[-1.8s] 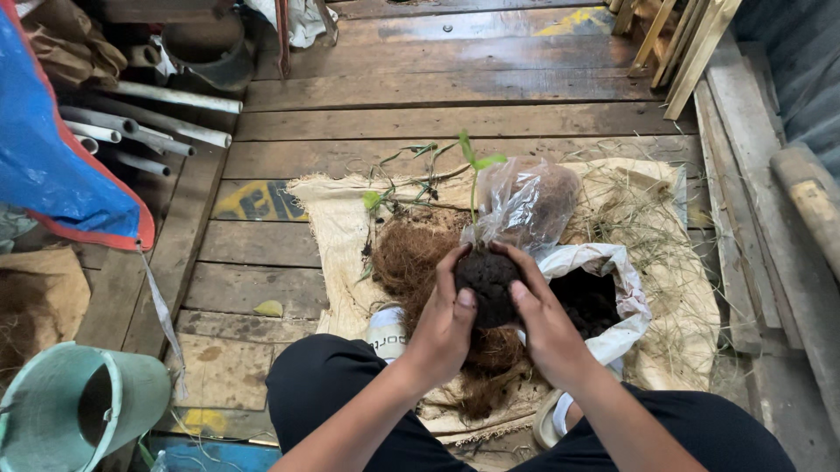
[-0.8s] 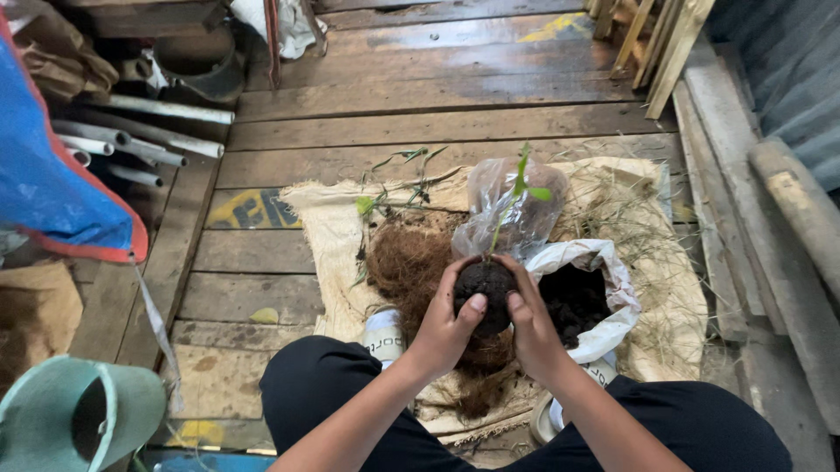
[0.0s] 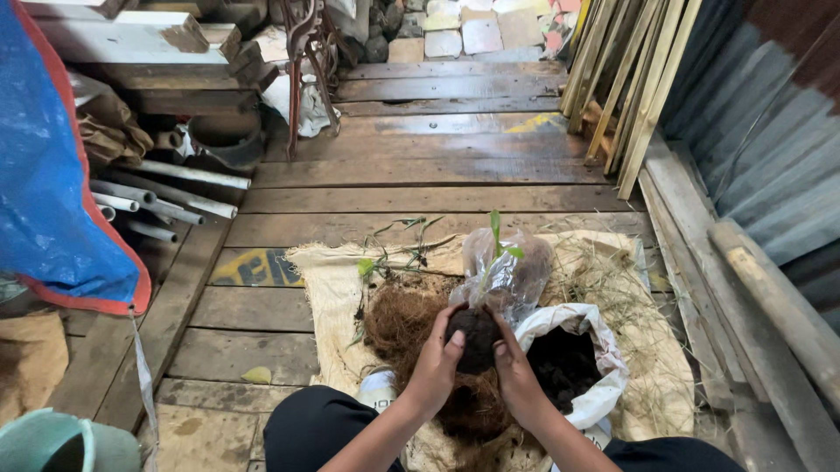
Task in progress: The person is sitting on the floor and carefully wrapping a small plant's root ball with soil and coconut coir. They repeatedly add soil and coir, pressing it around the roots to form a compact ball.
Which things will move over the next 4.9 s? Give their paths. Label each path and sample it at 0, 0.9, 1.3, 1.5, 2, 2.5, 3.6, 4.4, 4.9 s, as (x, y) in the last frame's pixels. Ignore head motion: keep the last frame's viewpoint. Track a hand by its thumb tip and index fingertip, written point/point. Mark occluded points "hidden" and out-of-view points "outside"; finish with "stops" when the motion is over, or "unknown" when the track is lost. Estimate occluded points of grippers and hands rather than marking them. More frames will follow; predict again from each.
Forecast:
dark soil ball with green seedling: (472, 337) (488, 227) (485, 237) (485, 240) (490, 215) (503, 230) (528, 261) (522, 262) (517, 264)
left hand: (462, 331)/(470, 311) (477, 236)/(474, 194) (466, 232)/(474, 207) (464, 239)/(473, 211) (483, 216)/(473, 182) (509, 262)/(479, 207) (526, 303)/(526, 259) (523, 308)/(523, 269) (517, 311)/(516, 273)
right hand: (500, 341)/(492, 311) (526, 244)/(512, 195) (515, 244)/(500, 205) (517, 243)/(501, 203) (531, 217)/(504, 186) (526, 230)/(513, 199) (558, 251)/(533, 232) (574, 248)/(527, 231) (573, 260)/(523, 232)

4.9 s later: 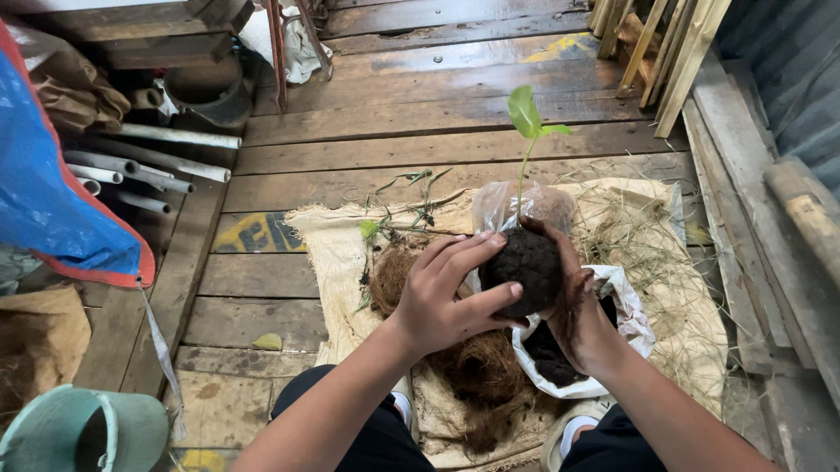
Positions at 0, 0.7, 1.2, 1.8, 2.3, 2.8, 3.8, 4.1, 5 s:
dark soil ball with green seedling: (521, 271) (516, 264) (508, 265) (510, 266) (507, 268) (506, 271) (500, 292) stops
left hand: (521, 328)/(518, 289) (523, 303)/(524, 267) (510, 310)/(512, 269) (514, 313)/(508, 269) (509, 311)/(499, 267) (505, 311)/(496, 252) (490, 306)/(488, 273) (494, 309)/(491, 269) (491, 322)/(496, 280)
right hand: (593, 274)/(530, 224) (585, 245)/(520, 223) (576, 255)/(516, 224) (559, 263)/(519, 225) (510, 292)/(520, 223) (494, 303)/(516, 235) (491, 344)/(515, 268) (489, 344)/(505, 269) (496, 337)/(515, 270)

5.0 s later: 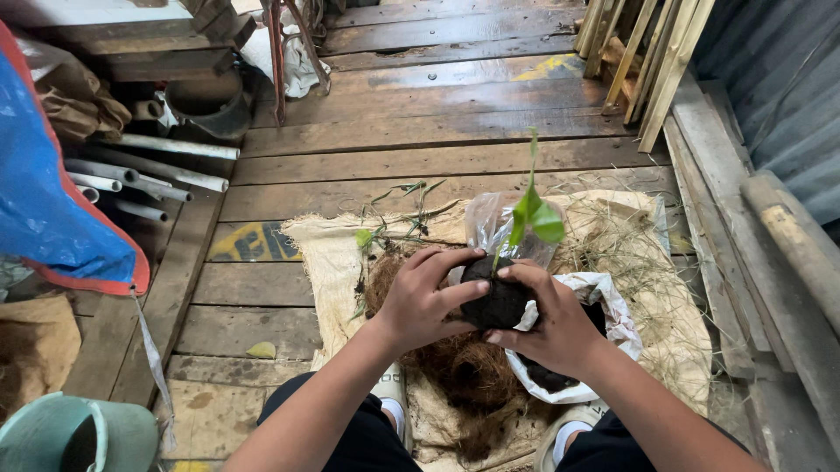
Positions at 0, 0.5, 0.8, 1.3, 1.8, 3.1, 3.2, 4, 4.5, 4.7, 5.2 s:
left hand: (483, 326)/(488, 284) (483, 323)/(481, 270) (486, 323)/(477, 270) (496, 323)/(482, 261) (499, 342)/(477, 257) (502, 323)/(489, 256) (497, 343)/(485, 265) (507, 347)/(487, 262) (502, 318)/(489, 254) (502, 343)/(488, 264) (506, 324)/(500, 266)
right hand: (488, 340)/(506, 275) (496, 326)/(508, 272) (496, 327)/(505, 275) (527, 292)/(511, 253) (517, 304)/(511, 252) (504, 305)/(494, 252) (523, 301)/(495, 253) (538, 292)/(488, 266) (503, 307)/(514, 260) (550, 292)/(502, 261) (484, 322)/(495, 254)

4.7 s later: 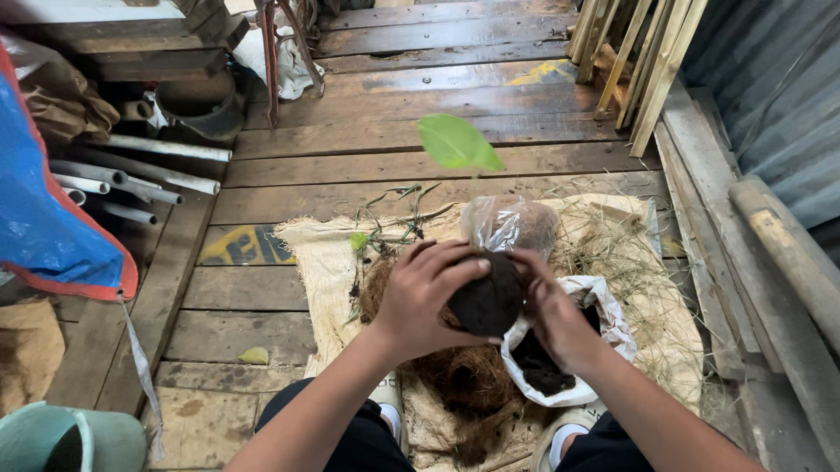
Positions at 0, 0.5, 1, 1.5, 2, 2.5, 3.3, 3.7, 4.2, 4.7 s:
left hand: (500, 343)/(487, 265) (503, 324)/(498, 267) (495, 343)/(490, 265) (493, 343)/(503, 279) (489, 333)/(486, 255) (499, 326)/(498, 263) (504, 335)/(495, 263) (509, 326)/(495, 259) (509, 335)/(494, 261) (512, 339)/(493, 264)
right hand: (547, 292)/(499, 262) (482, 323)/(492, 256) (508, 319)/(495, 263) (512, 334)/(488, 253) (492, 318)/(497, 252) (478, 316)/(505, 253) (502, 300)/(488, 259) (492, 301)/(496, 253) (486, 307)/(507, 256) (510, 311)/(504, 248)

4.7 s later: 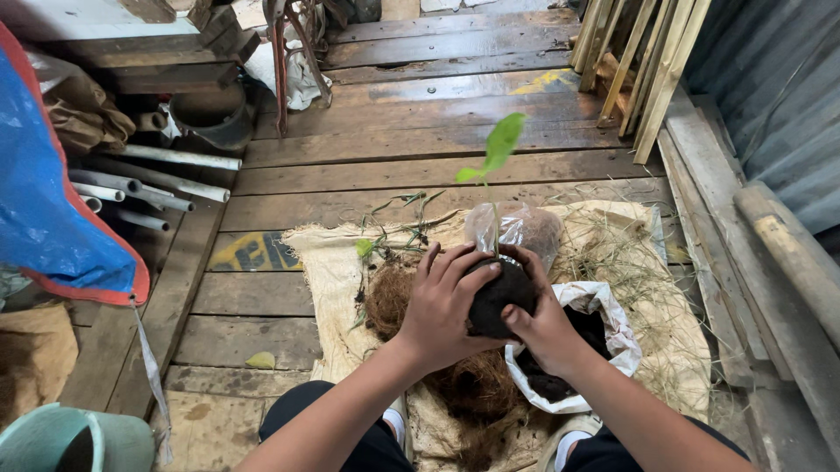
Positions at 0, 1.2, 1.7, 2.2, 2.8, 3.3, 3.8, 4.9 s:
dark soil ball with green seedling: (500, 298) (498, 290) (502, 299) (487, 301) (484, 282) (487, 295) (496, 290) (507, 292)
left hand: (513, 341)/(493, 267) (506, 332)/(496, 261) (512, 341)/(501, 271) (503, 354)/(476, 267) (501, 324)/(485, 258) (496, 342)/(481, 262) (499, 340)/(483, 247) (506, 341)/(492, 278)
right hand: (510, 312)/(504, 250) (488, 306)/(513, 234) (505, 311)/(511, 244) (546, 286)/(492, 267) (492, 312)/(518, 268) (497, 301)/(493, 262) (534, 284)/(512, 251) (519, 304)/(521, 252)

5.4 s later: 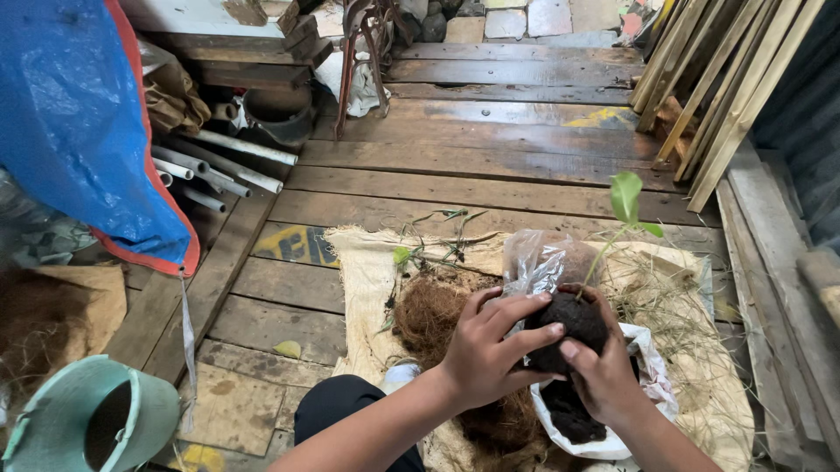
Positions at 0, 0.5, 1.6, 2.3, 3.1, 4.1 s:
dark soil ball with green seedling: (566, 332) (558, 322) (554, 327) (534, 307) (546, 307) (539, 325)
left hand: (562, 381)/(558, 327) (556, 371)/(554, 305) (552, 379)/(534, 289) (547, 354)/(511, 269) (548, 349)/(543, 290) (548, 369)/(536, 319)
right hand: (565, 346)/(567, 296) (580, 325)/(573, 285) (549, 346)/(562, 292) (570, 315)/(557, 273) (549, 330)/(568, 277) (545, 339)/(556, 293)

